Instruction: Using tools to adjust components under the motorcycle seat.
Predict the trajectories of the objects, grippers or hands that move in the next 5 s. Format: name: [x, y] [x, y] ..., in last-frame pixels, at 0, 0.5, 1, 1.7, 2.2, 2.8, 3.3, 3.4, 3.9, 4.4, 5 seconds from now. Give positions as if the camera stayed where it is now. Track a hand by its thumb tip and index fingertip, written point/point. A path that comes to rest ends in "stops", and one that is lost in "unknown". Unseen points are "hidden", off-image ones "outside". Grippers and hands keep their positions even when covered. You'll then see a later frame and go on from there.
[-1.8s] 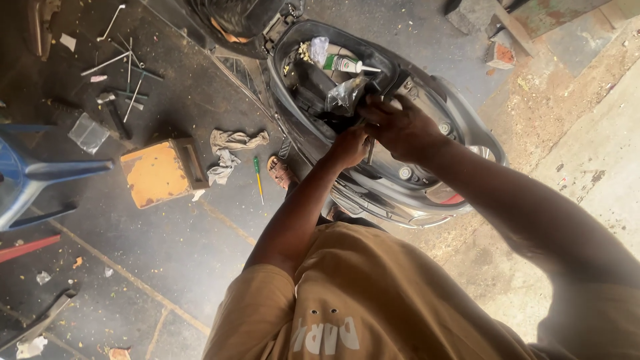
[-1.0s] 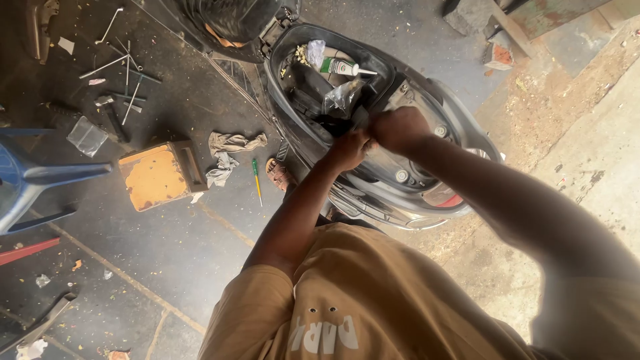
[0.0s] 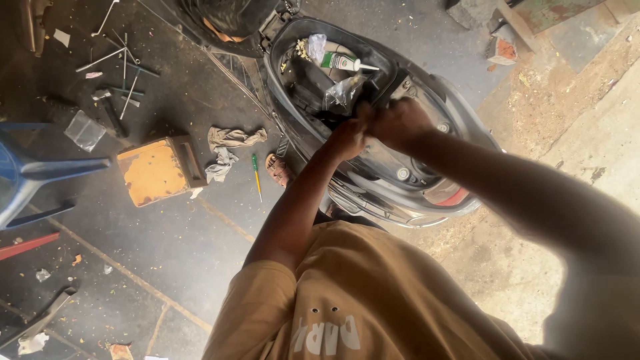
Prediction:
metal T-handle socket wrench: [367, 124] [371, 130] [374, 133] [380, 127] [376, 119] [375, 124] [368, 123] [373, 123] [369, 125] [375, 132] [364, 122]
right hand: [367, 134]/[364, 119] [366, 143]/[359, 121] [364, 138]/[359, 125] [371, 111]/[378, 100] [368, 124]/[374, 110] [370, 129]/[374, 111] [378, 127]/[376, 106] [377, 128]/[378, 108] [368, 133]/[365, 117] [381, 122]/[367, 113] [361, 127]/[372, 111]

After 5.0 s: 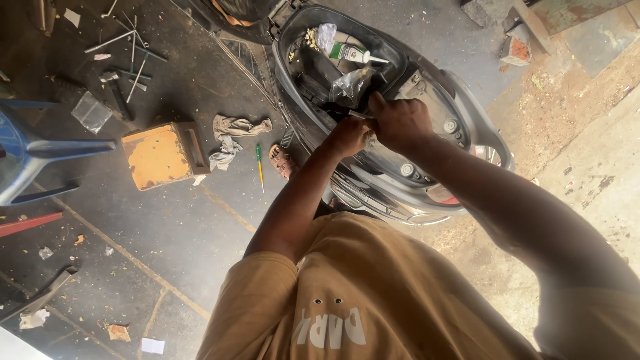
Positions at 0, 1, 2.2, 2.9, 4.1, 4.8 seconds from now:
metal T-handle socket wrench: [367, 119] [441, 112] [512, 93] [516, 68] [499, 60] [483, 54]
left hand: [371, 133]/[377, 131] [451, 110]/[452, 110] [507, 98]/[516, 88] [498, 79]/[515, 59] [497, 64]/[516, 43] [496, 59]/[506, 39]
right hand: [364, 124]/[377, 108] [456, 121]/[456, 112] [545, 78]/[572, 61] [565, 46]/[565, 38] [542, 52]/[553, 32] [492, 66]/[498, 54]

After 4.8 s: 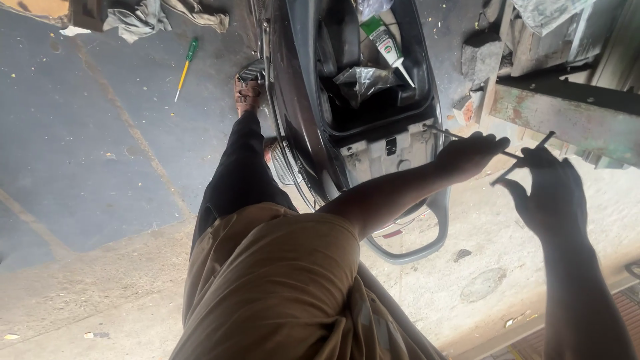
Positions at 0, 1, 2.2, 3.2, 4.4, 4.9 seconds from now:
left hand: [490, 154]/[507, 144] [493, 149]/[508, 137] [495, 143]/[506, 133] [495, 144]/[503, 137] [492, 146]/[501, 138] [491, 141]/[500, 131]
right hand: [507, 172]/[520, 168] [534, 138]/[542, 140] [518, 156]/[526, 149] [516, 162]/[524, 150] [520, 137]/[538, 131] [505, 147]/[527, 138]

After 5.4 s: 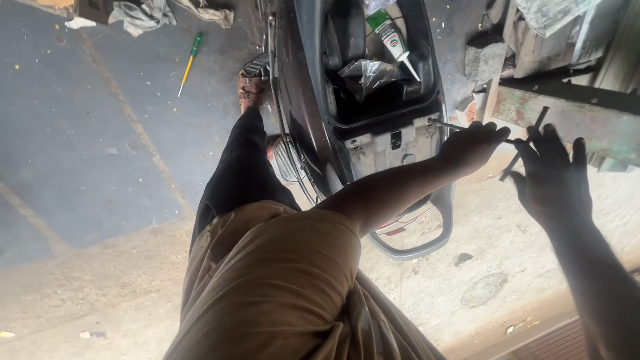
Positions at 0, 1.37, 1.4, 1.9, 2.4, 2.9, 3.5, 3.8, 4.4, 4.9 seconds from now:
metal T-handle socket wrench: [493, 137] [499, 146] [496, 146] [496, 143] [481, 172] [482, 159] [471, 166] [461, 151] [459, 153] [463, 157]
left hand: [493, 144]/[504, 137] [482, 151]/[498, 145] [481, 151]/[496, 145] [482, 156]/[512, 139] [471, 165]/[476, 167] [450, 163]/[461, 163] [439, 157]/[453, 161] [437, 152]/[444, 152] [440, 151]/[448, 151] [435, 152]/[442, 155]
right hand: [523, 158]/[525, 142] [535, 160]/[543, 135] [545, 154]/[556, 127] [517, 165]/[507, 161] [538, 189]/[538, 159] [506, 173]/[499, 172] [509, 162]/[505, 156] [481, 155]/[491, 146] [482, 169]/[488, 172] [488, 174]/[493, 156]

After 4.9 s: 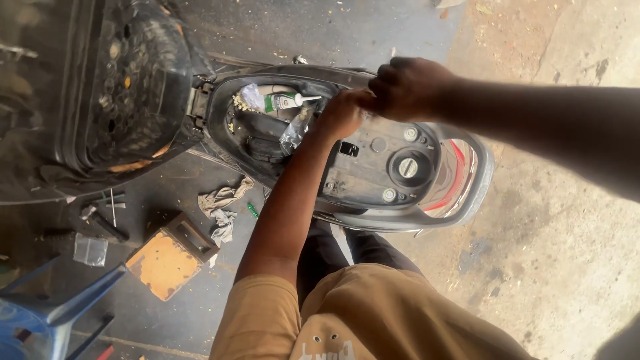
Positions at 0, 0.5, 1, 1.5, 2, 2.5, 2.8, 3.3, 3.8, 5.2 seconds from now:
metal T-handle socket wrench: [368, 99] [378, 101] [373, 94] [357, 84] [368, 94] [371, 94] [366, 88] [365, 82] [378, 89] [374, 86]
left hand: [366, 107]/[373, 101] [363, 105]/[373, 97] [369, 103]/[373, 95] [361, 105]/[369, 92] [373, 106]/[376, 103] [365, 101]/[374, 90] [363, 101]/[371, 91] [362, 99]/[365, 98] [366, 101]/[381, 91] [380, 98]/[383, 90]
right hand: [377, 101]/[357, 94] [400, 104]/[355, 86] [370, 88]/[370, 79] [366, 93]/[377, 94] [405, 100]/[361, 101] [361, 99]/[378, 90] [378, 100]/[366, 96] [392, 98]/[377, 89] [383, 70]/[397, 74] [380, 94]/[365, 86]

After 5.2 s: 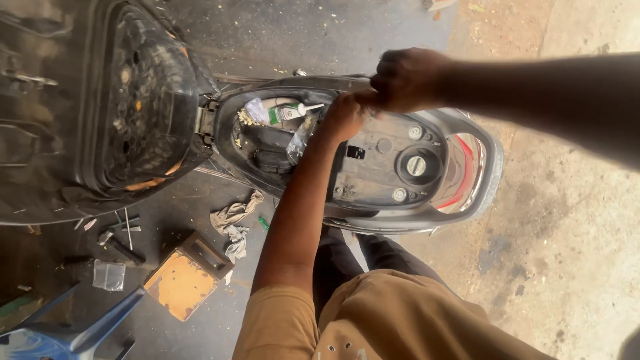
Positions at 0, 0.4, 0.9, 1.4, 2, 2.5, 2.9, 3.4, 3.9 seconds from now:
left hand: [379, 103]/[381, 95] [372, 102]/[373, 98] [373, 101]/[378, 90] [371, 99]/[372, 97] [371, 98]/[373, 98] [370, 98]/[367, 102] [365, 97]/[372, 82] [368, 97]/[371, 86] [358, 98]/[366, 89]
right hand: [377, 98]/[362, 91] [375, 88]/[373, 75] [366, 78]/[364, 69] [365, 76]/[367, 97] [367, 76]/[391, 91] [360, 107]/[359, 88] [363, 77]/[355, 63] [364, 69]/[360, 53] [355, 71]/[363, 66]

